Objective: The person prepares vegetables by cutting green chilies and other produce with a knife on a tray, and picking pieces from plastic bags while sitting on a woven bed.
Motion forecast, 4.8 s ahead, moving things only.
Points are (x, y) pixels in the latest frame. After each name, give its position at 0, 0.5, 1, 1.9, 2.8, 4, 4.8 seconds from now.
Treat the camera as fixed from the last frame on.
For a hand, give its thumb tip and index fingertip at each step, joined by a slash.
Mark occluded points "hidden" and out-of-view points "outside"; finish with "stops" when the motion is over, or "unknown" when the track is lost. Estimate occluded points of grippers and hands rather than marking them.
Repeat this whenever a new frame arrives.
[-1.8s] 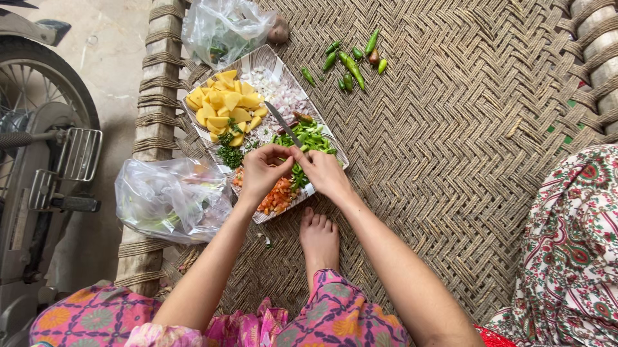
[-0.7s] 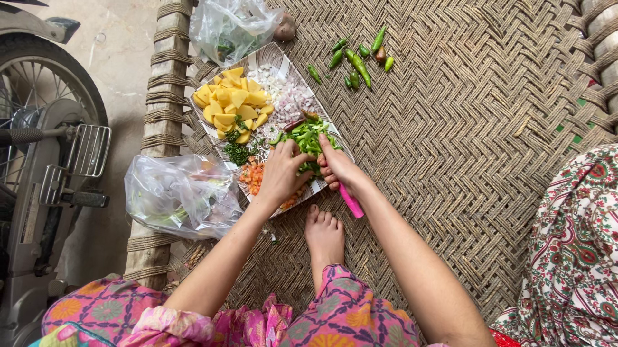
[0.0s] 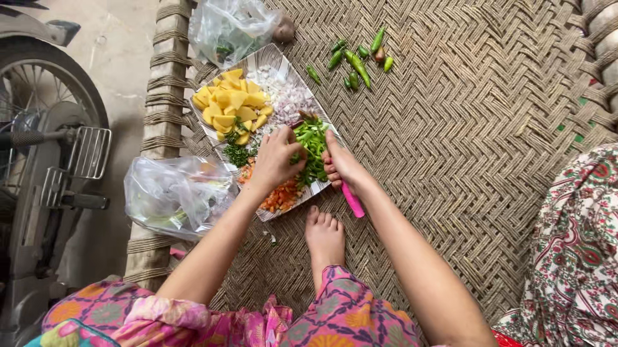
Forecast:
knife with pink handle: (337, 173) (332, 168) (336, 174) (327, 186) (318, 145) (314, 141) (317, 137)
left hand: (301, 163)/(299, 157) (310, 164)/(316, 152) (296, 152)/(294, 142) (304, 156)/(304, 150) (288, 138)/(284, 133) (287, 139)/(280, 124) (292, 136)/(292, 128)
right hand: (330, 131)/(330, 161) (328, 131)/(328, 162) (325, 132)/(327, 161) (311, 146)/(316, 171) (311, 142)/(324, 159) (313, 139)/(317, 161) (305, 138)/(319, 155)

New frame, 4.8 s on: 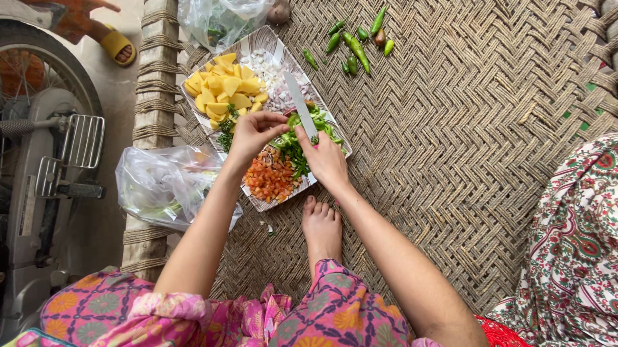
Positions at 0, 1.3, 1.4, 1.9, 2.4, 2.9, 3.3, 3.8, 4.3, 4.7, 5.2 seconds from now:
knife with pink handle: (311, 129) (310, 135) (311, 137) (314, 135) (314, 122) (346, 109) (368, 50) (333, 40) (307, 49) (306, 75) (321, 28)
slender green chili: (310, 59) (310, 59) (310, 59) (310, 59) (310, 59) (310, 59) (310, 59) (310, 59) (291, 60) (260, 111) hidden
plump dark green chili: (333, 41) (333, 41) (333, 41) (333, 41) (333, 41) (333, 41) (333, 41) (333, 41) (333, 41) (333, 41) (292, 81)
left hand: (285, 128)/(285, 120) (265, 144)/(265, 135) (275, 143)/(276, 133) (269, 139)/(269, 129) (272, 134)/(274, 125) (198, 130)/(189, 125) (179, 121)/(184, 124) (182, 118)/(182, 118) (219, 121)/(213, 114) (260, 118)/(266, 114) (230, 122)/(239, 129)
right hand: (298, 130)/(313, 148) (303, 137)/(317, 154) (305, 138)/(313, 156) (303, 146)/(317, 144) (316, 128)/(318, 141) (340, 125)/(347, 118) (363, 64)/(367, 62) (333, 57)/(341, 44) (296, 68)/(300, 65) (290, 93)/(296, 92) (332, 29)/(333, 24)

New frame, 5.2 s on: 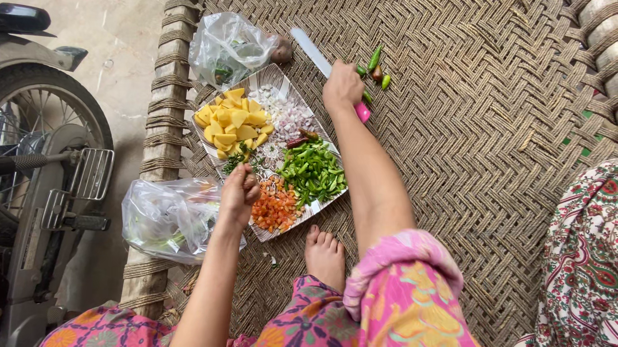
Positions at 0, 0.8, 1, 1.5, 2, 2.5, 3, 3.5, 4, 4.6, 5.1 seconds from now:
knife with pink handle: (330, 74) (267, 156) (249, 173) (269, 175) (296, 148) (304, 145) (234, 176) (163, 216) (161, 216) (232, 132) (266, 151)
clear plastic bag of vegetable scraps: (178, 219) (178, 219) (178, 219) (178, 219) (178, 219) (178, 219) (186, 231) (169, 235) (164, 237) (161, 253) (161, 253)
plump dark green chili: (295, 131) (237, 187) (230, 198) (240, 186) (243, 200) (283, 166) stops
left hand: (241, 164)/(249, 170) (254, 181)/(257, 172) (242, 190)/(248, 184) (242, 194)/(236, 182) (239, 186)/(242, 178) (254, 164)/(255, 152) (165, 228)/(141, 220) (112, 268)/(103, 251) (113, 260)/(108, 247) (146, 227)/(135, 210) (173, 207)/(170, 193)
right hand: (341, 75)/(341, 71) (258, 176)/(265, 170) (244, 185)/(257, 182) (243, 179)/(244, 181) (282, 156)/(289, 161) (287, 151)/(294, 153) (221, 191)/(225, 186) (169, 237)/(164, 226) (153, 245)/(151, 227) (235, 150)/(242, 143) (275, 158)/(269, 155)

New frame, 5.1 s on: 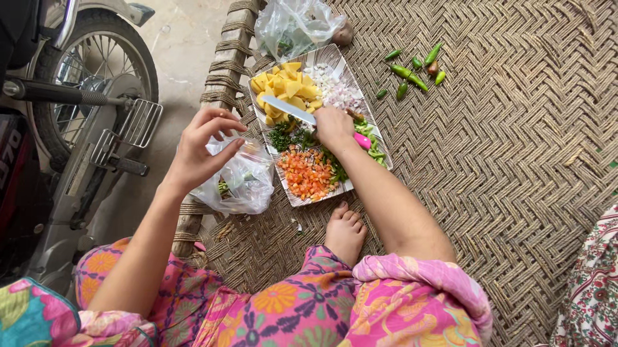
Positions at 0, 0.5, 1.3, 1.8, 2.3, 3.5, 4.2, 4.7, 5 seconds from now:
knife with pink handle: (314, 120) (304, 133) (312, 135) (329, 72) (366, 97) (343, 110) (350, 116) (358, 70) (365, 115)
slender green chili: hidden hidden hidden (325, 80) (323, 65) stops
dark red chili: (340, 125) (340, 125) (340, 125) (340, 125) (340, 125) (340, 125) (339, 128) (334, 77) (330, 75)
left hand: (242, 143)/(242, 128) (227, 137)/(226, 126) (222, 136)/(223, 126) (229, 133)/(229, 122) (240, 127)/(241, 116) (243, 129)/(244, 118) (242, 130)/(242, 121) stops
right hand: (321, 128)/(316, 123) (313, 144)/(307, 132) (319, 140)/(309, 135) (329, 89)/(336, 76) (354, 104)/(361, 101) (346, 122)/(347, 113) (346, 132)/(354, 123) (344, 78)/(349, 79) (359, 128)/(368, 122)

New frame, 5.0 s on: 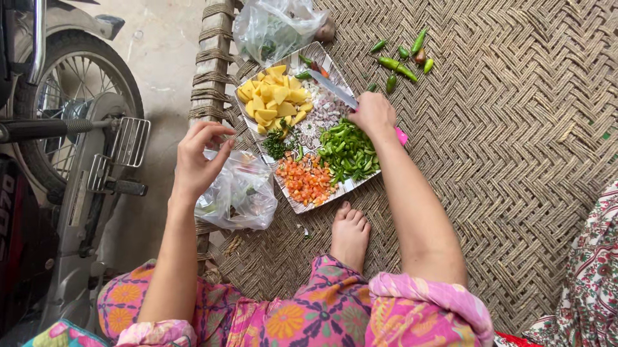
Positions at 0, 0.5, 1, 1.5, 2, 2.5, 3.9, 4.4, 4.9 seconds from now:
knife with pink handle: (355, 105) (360, 108) (354, 106) (334, 105) (322, 118) (301, 108) (291, 110) (279, 124) (284, 128)
leafy herb sprig: (284, 127) (284, 127) (284, 127) (284, 127) (284, 127) (286, 125) (279, 146) (274, 138) (262, 143)
left hand: (232, 142)/(231, 132) (227, 141)/(225, 131) (234, 139)/(233, 131) (275, 155)/(269, 137) (263, 136)/(261, 133) (274, 143)/(274, 145) (273, 142)/(279, 143) (269, 138)/(278, 137) (232, 124)/(272, 125)
right hand: (351, 118)/(359, 111) (355, 121)/(360, 112) (349, 116)/(355, 114) (329, 116)/(335, 118) (306, 130)/(326, 123) (284, 120)/(292, 125) (290, 121)/(295, 120) (276, 139)/(287, 133) (274, 143)/(282, 141)

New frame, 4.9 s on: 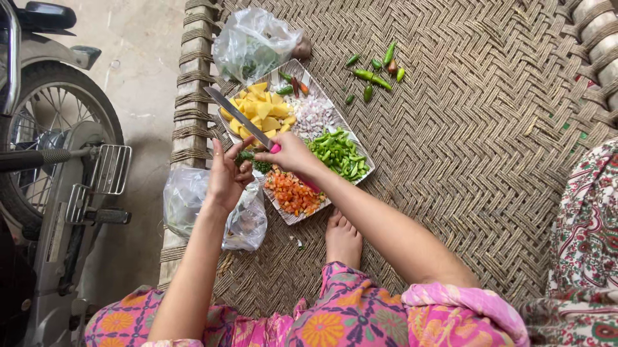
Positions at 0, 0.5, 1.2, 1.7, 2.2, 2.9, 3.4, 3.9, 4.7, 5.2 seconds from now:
knife with pink handle: (267, 142) (264, 134) (279, 127) (268, 137) (276, 130) (262, 130) (278, 115) (259, 130) (272, 121) (265, 127)
leafy herb sprig: (245, 156) (255, 150) (248, 151) (259, 154) (252, 148) (243, 148) (247, 145) (249, 138) (221, 212) (204, 217)
left hand: (213, 139)/(254, 139) (251, 156)/(252, 156) (239, 155)/(244, 167) (254, 156)/(254, 167) (243, 156)/(246, 162) (239, 157)/(236, 162) (237, 149)/(242, 164) (245, 145)/(254, 154) (212, 219)/(207, 221) (203, 222)/(202, 212)
right hand: (257, 157)/(265, 155) (263, 149)/(271, 145) (276, 137)/(284, 133) (267, 150)/(279, 146) (271, 145)/(276, 141) (251, 151)/(253, 148) (266, 132)/(272, 133) (254, 147)/(263, 143) (260, 134)/(268, 134) (255, 143)/(267, 147)

